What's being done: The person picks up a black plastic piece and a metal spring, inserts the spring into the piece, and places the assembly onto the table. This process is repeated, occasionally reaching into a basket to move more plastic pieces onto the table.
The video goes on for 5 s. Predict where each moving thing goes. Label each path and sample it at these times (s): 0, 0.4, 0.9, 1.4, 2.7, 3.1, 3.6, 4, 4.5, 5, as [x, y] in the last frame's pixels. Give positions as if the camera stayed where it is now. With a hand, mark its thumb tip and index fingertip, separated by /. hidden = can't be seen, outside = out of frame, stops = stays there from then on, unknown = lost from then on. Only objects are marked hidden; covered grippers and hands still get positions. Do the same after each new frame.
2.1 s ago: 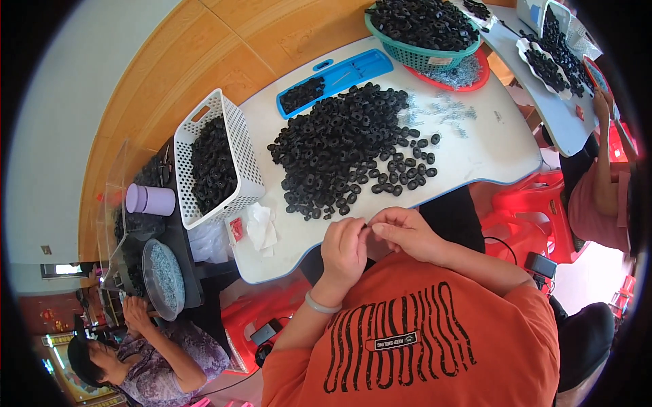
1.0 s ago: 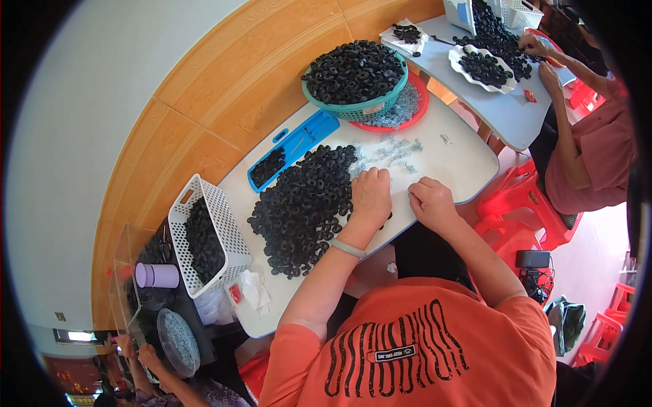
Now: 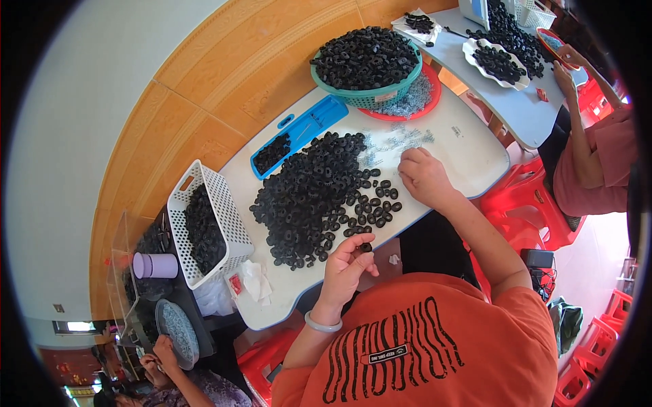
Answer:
black oval plastic housing: [366, 247] [358, 274] [352, 312] [350, 333] [396, 319] [389, 342] [396, 355] [385, 358] [380, 351] [375, 341]
small black plastic plunger: hidden [419, 191] [419, 191] [419, 191] hidden [410, 281] [411, 329] [403, 334] [395, 332] [392, 325]
small metal spring: hidden [384, 241] [353, 311] hidden hidden hidden hidden hidden hidden hidden
left hand: [365, 258]/[372, 252] [357, 288]/[364, 272] [355, 326]/[349, 309] [360, 342]/[352, 331] [397, 330]/[395, 324] [389, 351]/[387, 342] [399, 362]/[393, 354] [393, 363]/[385, 358] [386, 353]/[381, 352] [382, 345]/[377, 342]
right hand: [404, 184]/[404, 181] [388, 252]/[390, 250] [364, 315]/[357, 317] [365, 338]/[352, 342] [427, 214]/[429, 213] [411, 310]/[401, 308] [408, 358]/[404, 357] [397, 358]/[392, 361] [388, 352]/[386, 355] [385, 340]/[382, 343]

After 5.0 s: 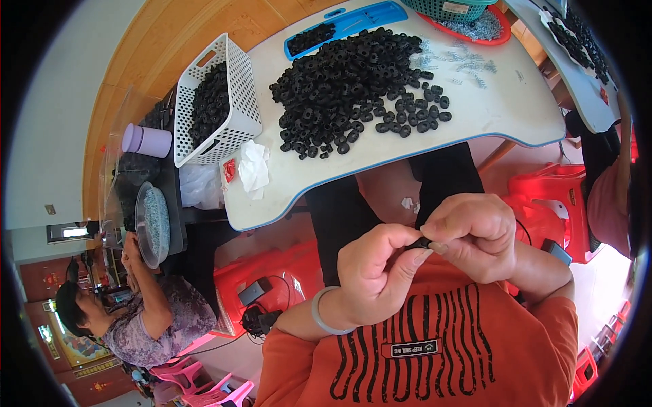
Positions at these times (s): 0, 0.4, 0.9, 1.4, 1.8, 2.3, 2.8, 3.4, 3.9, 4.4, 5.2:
black oval plastic housing: [419, 243] [424, 236] [414, 238] [411, 245] [406, 253] [408, 261] [410, 272] [401, 254] [418, 261] [413, 260] [401, 251]
small black plastic plunger: [426, 242] [439, 215] [415, 224] [403, 235] [388, 240] [386, 242] [390, 252] [391, 236] hidden hidden [397, 231]
left hand: [423, 258]/[415, 250] [430, 251]/[421, 241] [423, 258]/[412, 245] [412, 267]/[407, 249] [414, 273]/[405, 258] [412, 283]/[407, 266] [410, 294]/[405, 280] [410, 272]/[400, 261] [408, 282]/[409, 278] [414, 271]/[408, 266] [398, 274]/[398, 255]
right hand: [432, 248]/[431, 250] [439, 240]/[431, 231] [427, 243]/[420, 236] [426, 255]/[424, 249] [422, 255]/[422, 254] [419, 264]/[424, 265] [422, 276]/[432, 278] [415, 264]/[422, 264] [431, 276]/[437, 278] [430, 270]/[436, 272] [424, 261]/[426, 262]

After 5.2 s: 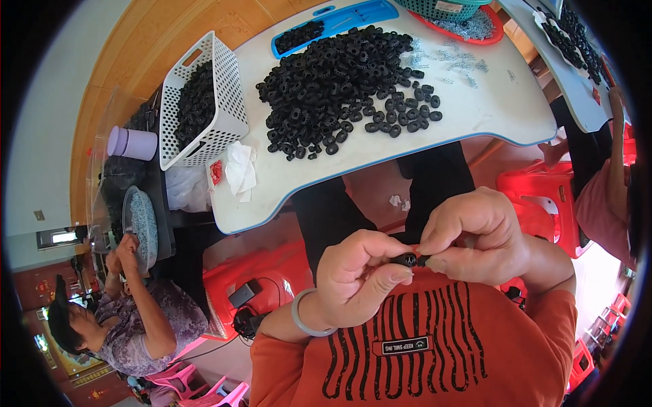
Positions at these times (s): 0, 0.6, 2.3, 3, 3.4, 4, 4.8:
black oval plastic housing: [404, 259] [404, 263] [394, 260] [394, 263] [398, 285] [401, 284] [398, 294]
left hand: [402, 284]/[400, 264] [410, 283]/[399, 270] [402, 278]/[389, 271] [406, 281]/[394, 266] [402, 294]/[389, 276] [396, 290]/[394, 276] [399, 305]/[397, 289]
right hand: [428, 270]/[431, 272] [419, 271]/[427, 273] [410, 265]/[402, 264] [404, 281]/[400, 272] [399, 311]/[389, 272] [400, 312]/[379, 278] [392, 321]/[376, 291]

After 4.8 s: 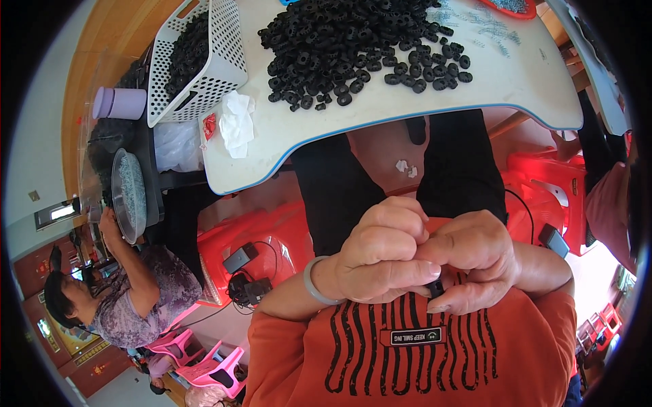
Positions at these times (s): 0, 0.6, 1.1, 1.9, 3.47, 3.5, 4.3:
black oval plastic housing: [435, 288] [431, 271] [428, 268] hidden hidden hidden hidden
black oval plastic housing: [391, 78] [391, 78] [391, 78] [391, 78] [391, 78] [391, 78] [397, 108]
left hand: [432, 301]/[436, 283] [430, 290]/[431, 265] [431, 301]/[434, 259] [150, 82]/[144, 80] [444, 163]/[446, 153] [445, 158]/[445, 147] [419, 120]/[417, 109]
right hand: [424, 323]/[408, 284] [424, 314]/[408, 270] [418, 302]/[413, 277] [400, 271]/[397, 262] [480, 159]/[478, 169] [486, 154]/[484, 165] [531, 97]/[537, 96]

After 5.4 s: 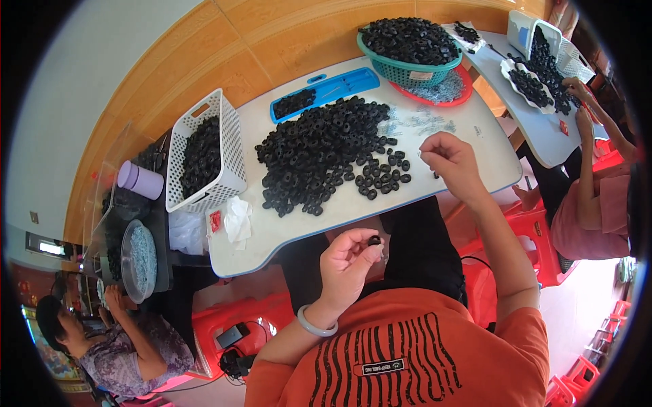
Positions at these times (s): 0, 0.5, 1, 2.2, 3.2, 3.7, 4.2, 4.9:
black oval plastic housing: [374, 241] [389, 275] [394, 279] [392, 271] [393, 267] [381, 277] [378, 283] [376, 285]
small black plastic plunger: [436, 175] [436, 175] [436, 175] [436, 175] [406, 234] [383, 269] [377, 278] [374, 279]
small metal spring: [420, 154] [385, 274] [380, 275] [382, 269] [387, 264] hidden hidden hidden
left hand: [374, 259]/[372, 243] [377, 291]/[373, 278] [382, 290]/[376, 280] [377, 290]/[375, 275] [385, 281]/[383, 269] [373, 287]/[363, 276] [366, 292]/[356, 281] [360, 289]/[352, 283]
right hand: [423, 168]/[422, 164] [391, 277]/[389, 272] [386, 281]/[380, 278] [425, 200]/[420, 187] [402, 247]/[398, 237] [379, 278]/[371, 270] [373, 284]/[362, 278] [367, 284]/[365, 279]

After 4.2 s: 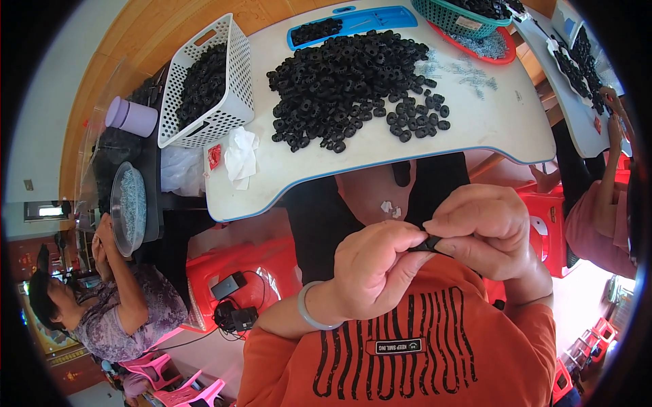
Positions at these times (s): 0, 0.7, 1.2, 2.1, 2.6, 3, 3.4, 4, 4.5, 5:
black oval plastic housing: [421, 245] [421, 245] [418, 247] [427, 265] [416, 270] [415, 266] [413, 262] hidden hidden hidden
black oval plastic housing: [444, 111] [444, 111] [444, 111] [444, 111] [444, 111] [444, 111] [444, 111] [444, 111] [450, 108] [445, 148]
left hand: [423, 261]/[416, 246] [418, 257]/[411, 248] [412, 263]/[404, 254] [434, 277]/[421, 262] [427, 280]/[418, 264] [435, 285]/[418, 275] [414, 272]/[408, 259] [187, 107]/[174, 97] [419, 202]/[420, 194] [445, 181]/[442, 164]
right hand: [439, 253]/[431, 243] [428, 250]/[431, 244] [421, 254]/[425, 250] [428, 286]/[417, 276] [415, 287]/[419, 278] [418, 295]/[424, 286] [414, 271]/[405, 273] [407, 247]/[406, 251] [463, 139]/[464, 128] [463, 167]/[468, 159]

